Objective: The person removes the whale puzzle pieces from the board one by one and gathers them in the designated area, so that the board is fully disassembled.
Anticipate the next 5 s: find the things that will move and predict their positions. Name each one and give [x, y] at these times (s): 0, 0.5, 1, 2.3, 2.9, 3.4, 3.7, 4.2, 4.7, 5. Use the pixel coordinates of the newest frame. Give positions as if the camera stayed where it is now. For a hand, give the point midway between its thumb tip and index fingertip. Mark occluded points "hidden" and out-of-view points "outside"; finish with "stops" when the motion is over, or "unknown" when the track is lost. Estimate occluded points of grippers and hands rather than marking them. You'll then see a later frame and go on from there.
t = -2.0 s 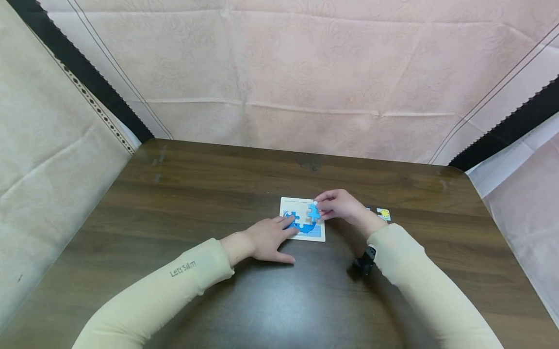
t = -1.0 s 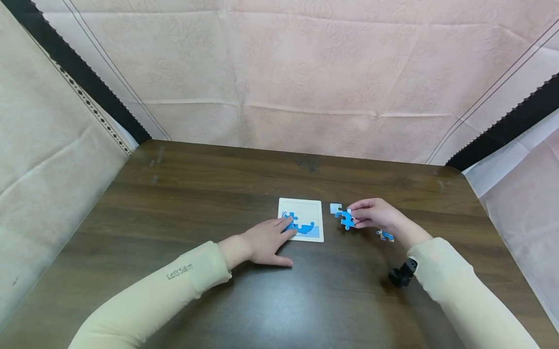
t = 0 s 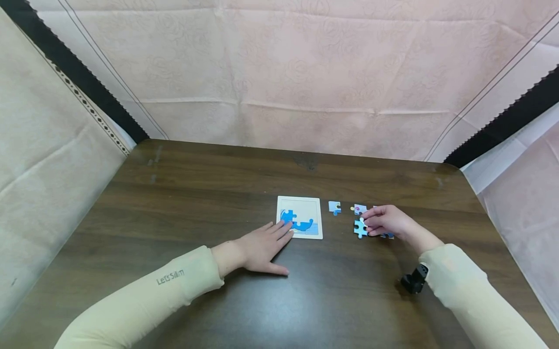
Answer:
blue and white edge puzzle piece: [288, 215] [288, 215] [288, 215] [288, 215] [289, 216] [288, 216] [288, 216] [290, 209] [312, 209] [325, 214]
right hand: [361, 222] [361, 219] [336, 206] [287, 207] [287, 209] [287, 211] [287, 211] [289, 204] [312, 204] [325, 209]

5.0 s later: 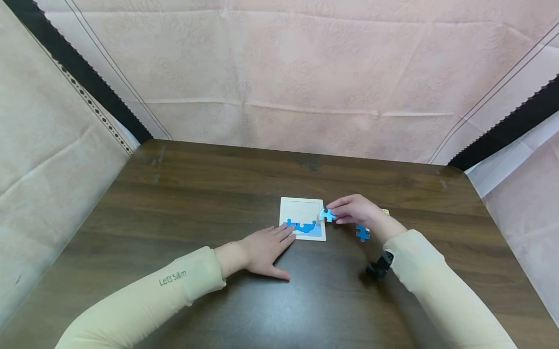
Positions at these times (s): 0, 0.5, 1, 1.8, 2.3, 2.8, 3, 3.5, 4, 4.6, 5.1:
blue and white edge puzzle piece: [328, 215] [338, 223] [340, 225] stops
right hand: [327, 210] [338, 218] [339, 221] [336, 215] [317, 216] [312, 214] [311, 214] [311, 214] [312, 212] [311, 222] [312, 222]

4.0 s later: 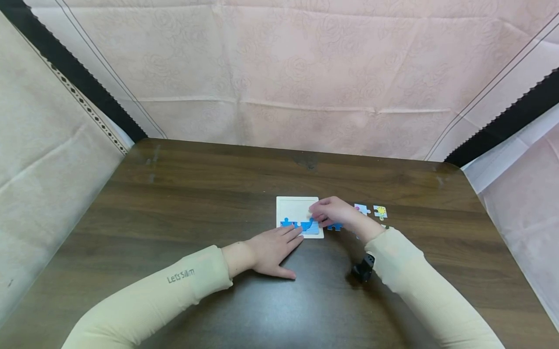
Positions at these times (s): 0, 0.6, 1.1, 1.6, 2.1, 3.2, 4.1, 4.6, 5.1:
blue water corner puzzle piece: [312, 228] [311, 227] [312, 226] [312, 227] [309, 226] [361, 231] [383, 248] stops
right hand: [308, 210] [308, 221] [309, 221] [309, 220] [305, 220] [358, 226] [380, 243] [382, 242] [370, 230]

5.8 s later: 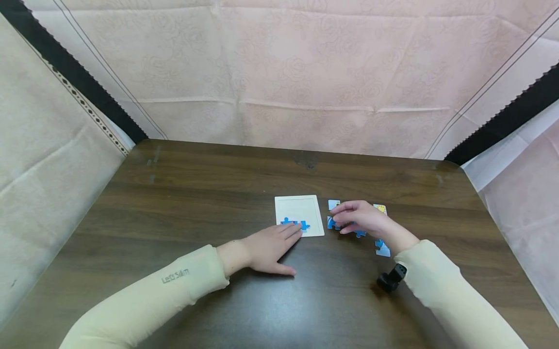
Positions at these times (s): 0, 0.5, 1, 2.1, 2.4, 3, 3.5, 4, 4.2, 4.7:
blue whale belly edge puzzle piece: [302, 226] [302, 226] [299, 226] [300, 225] [299, 226] [306, 226] [321, 227] [339, 233] [344, 237] [355, 241]
right hand: [331, 216] [313, 217] [303, 219] [301, 217] [301, 221] [309, 221] [325, 223] [342, 230] [347, 233] [358, 237]

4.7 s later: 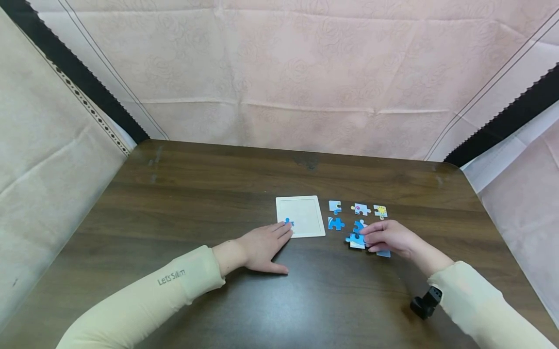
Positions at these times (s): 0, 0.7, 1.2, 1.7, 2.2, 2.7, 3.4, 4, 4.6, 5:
blue whale chin corner puzzle piece: [288, 223] [288, 223] [288, 223] [288, 223] [288, 223] [288, 223] [288, 223] [287, 225] [292, 223] [303, 222]
right hand: [358, 238] [360, 239] [364, 240] [357, 233] [328, 221] [305, 220] [292, 222] [289, 223] [293, 220] [306, 219]

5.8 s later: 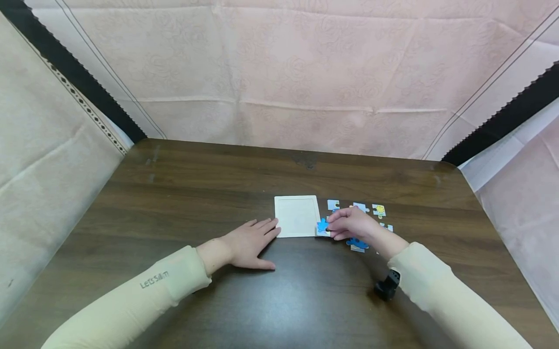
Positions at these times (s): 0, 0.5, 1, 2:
blue whale chin corner puzzle piece: [323, 228] [332, 238] stops
right hand: [325, 226] [334, 235] stops

